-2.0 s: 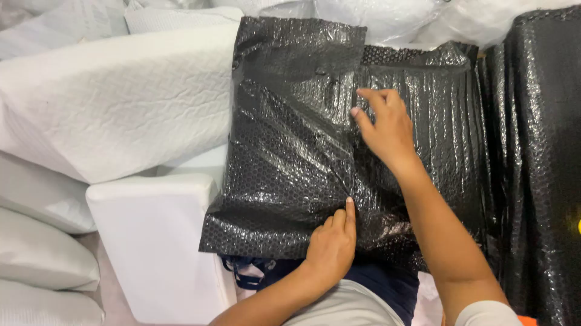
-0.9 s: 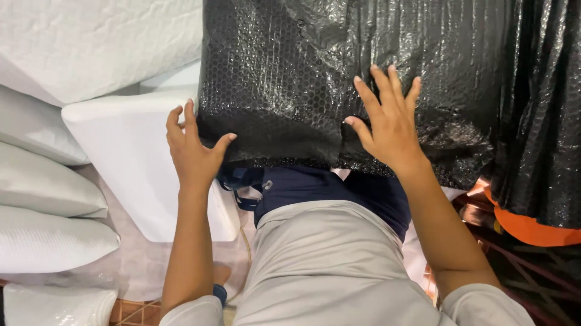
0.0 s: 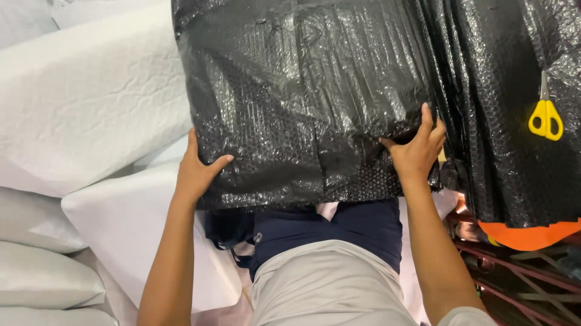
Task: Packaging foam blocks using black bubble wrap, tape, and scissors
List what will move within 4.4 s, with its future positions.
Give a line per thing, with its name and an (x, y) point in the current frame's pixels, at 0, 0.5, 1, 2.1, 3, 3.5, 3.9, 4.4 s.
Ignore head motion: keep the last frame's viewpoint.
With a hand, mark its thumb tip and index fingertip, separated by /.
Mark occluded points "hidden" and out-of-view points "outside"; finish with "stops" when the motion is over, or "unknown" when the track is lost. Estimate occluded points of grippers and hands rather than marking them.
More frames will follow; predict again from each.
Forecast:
foam block wrapped in black bubble wrap: (307, 91) (318, 89) (318, 87) (320, 72) (316, 78) (316, 76) (315, 83) (319, 88)
left hand: (238, 153)/(198, 119) (242, 139)/(206, 100) (285, 176)/(298, 144) (301, 181)/(309, 174) (276, 135)/(285, 118) (285, 120)/(293, 97) (300, 127)/(303, 101) (316, 139)/(313, 103)
right hand: (383, 140)/(427, 105) (377, 137)/(394, 95) (347, 160)/(352, 125) (336, 127)/(343, 103) (346, 111)/(348, 84) (324, 117)/(317, 91) (327, 118)/(324, 84) (367, 121)/(368, 115)

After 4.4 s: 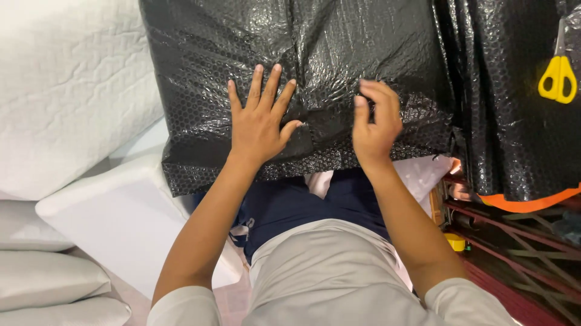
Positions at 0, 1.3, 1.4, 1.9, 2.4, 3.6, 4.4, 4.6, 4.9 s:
foam block wrapped in black bubble wrap: (300, 63) (305, 65) (304, 66) (301, 49) (288, 46) (305, 31) stops
left hand: (302, 120)/(295, 80) (309, 125)/(296, 81) (309, 127)/(297, 82) (313, 134)/(304, 89) (362, 115)/(366, 86) outside (518, 111)/(536, 96) (504, 104)/(525, 110) (512, 106)/(519, 87)
right hand: (358, 97)/(360, 89) (396, 150)/(395, 158) (394, 156)/(392, 163) (327, 136)/(339, 107) (570, 94)/outside outside (558, 87)/(574, 96) (549, 81)/(567, 91) (545, 88)/(560, 88)

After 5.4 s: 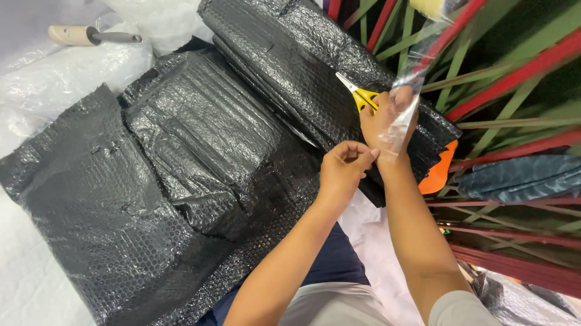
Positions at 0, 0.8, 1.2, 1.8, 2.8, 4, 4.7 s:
yellow-handled scissors: (360, 95) (369, 98) (386, 153) (357, 171) (313, 186) (324, 183) (319, 189)
left hand: (376, 152)/(370, 153) (360, 155)/(356, 155) (321, 150)/(314, 153) (306, 144)/(303, 143) (307, 141)/(306, 142) stops
right hand: (370, 108)/(379, 104) (373, 113)/(386, 107) (392, 168)/(389, 164) (359, 184)/(361, 163) (319, 204)/(318, 192) (327, 201)/(328, 186) (315, 205)/(315, 195)

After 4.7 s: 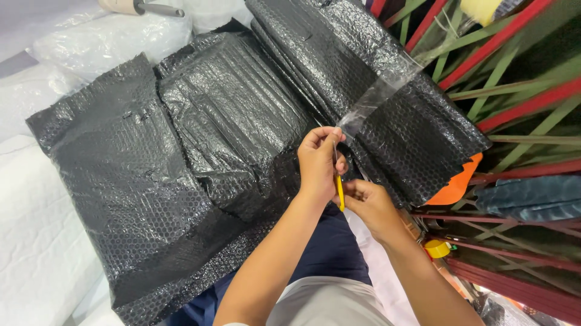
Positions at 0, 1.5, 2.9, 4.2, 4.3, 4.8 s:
yellow-handled scissors: (339, 181) (363, 176) (360, 156) (373, 117) (377, 109) (393, 106)
roll of clear packing tape: (487, 9) outside outside stops
small piece of clear tape: hidden hidden (335, 141) (304, 173) (303, 177) (294, 195)
left hand: (339, 130)/(336, 132) (325, 140)/(323, 135) (333, 141)/(329, 136) (302, 177)/(300, 171) (301, 181)/(298, 175) (291, 196)/(288, 192)
right hand: (332, 196)/(333, 188) (363, 193)/(365, 186) (366, 170)/(366, 168) (375, 133)/(382, 119) (382, 125)/(390, 111) (401, 120)/(398, 124)

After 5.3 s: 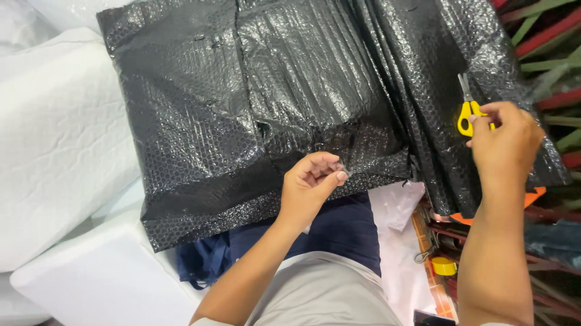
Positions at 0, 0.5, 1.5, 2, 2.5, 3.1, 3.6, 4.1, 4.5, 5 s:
foam block wrapped in black bubble wrap: (256, 101) (256, 101) (245, 108) (248, 110) (250, 112) stops
small piece of clear tape: (342, 169) (319, 196) (263, 161) (270, 160) (274, 162) (270, 161) (261, 166) (264, 166) (285, 151) (290, 150)
left hand: (343, 175)/(337, 162) (322, 202)/(317, 184) (234, 172)/(234, 163) (244, 171)/(246, 163) (248, 173)/(250, 163) (277, 176)/(256, 162) (252, 169)/(253, 163) (240, 164)/(243, 160) (264, 171)/(260, 169) (256, 171)/(251, 152)
right hand: (478, 117)/(481, 113) (320, 202)/(318, 206) (269, 175)/(267, 167) (275, 168)/(273, 161) (273, 162)/(275, 163) (272, 161)/(272, 161) (273, 166)/(269, 169) (276, 168)/(271, 172) (281, 160)/(292, 155) (286, 159)/(295, 155)

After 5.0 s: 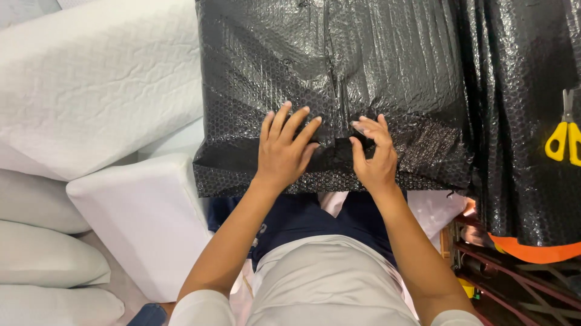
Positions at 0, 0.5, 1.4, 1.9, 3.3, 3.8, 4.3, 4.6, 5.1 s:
small piece of clear tape: (358, 128) (349, 126) (346, 118) (359, 113) (346, 113) (358, 115) (343, 134) (339, 134) (336, 129)
left hand: (319, 141)/(320, 119) (323, 140)/(326, 114) (322, 132)/(326, 115) (324, 132)/(334, 112) (337, 134)/(337, 107) (336, 138)/(338, 107) (338, 136)/(337, 106) (335, 137)/(336, 106) (333, 138)/(337, 105)
right hand: (350, 136)/(363, 133) (340, 136)/(353, 132) (339, 129)/(349, 125) (355, 124)/(363, 120) (344, 128)/(355, 114) (348, 125)/(360, 117) (346, 131)/(352, 132) (339, 130)/(348, 131) (337, 128)/(357, 123)

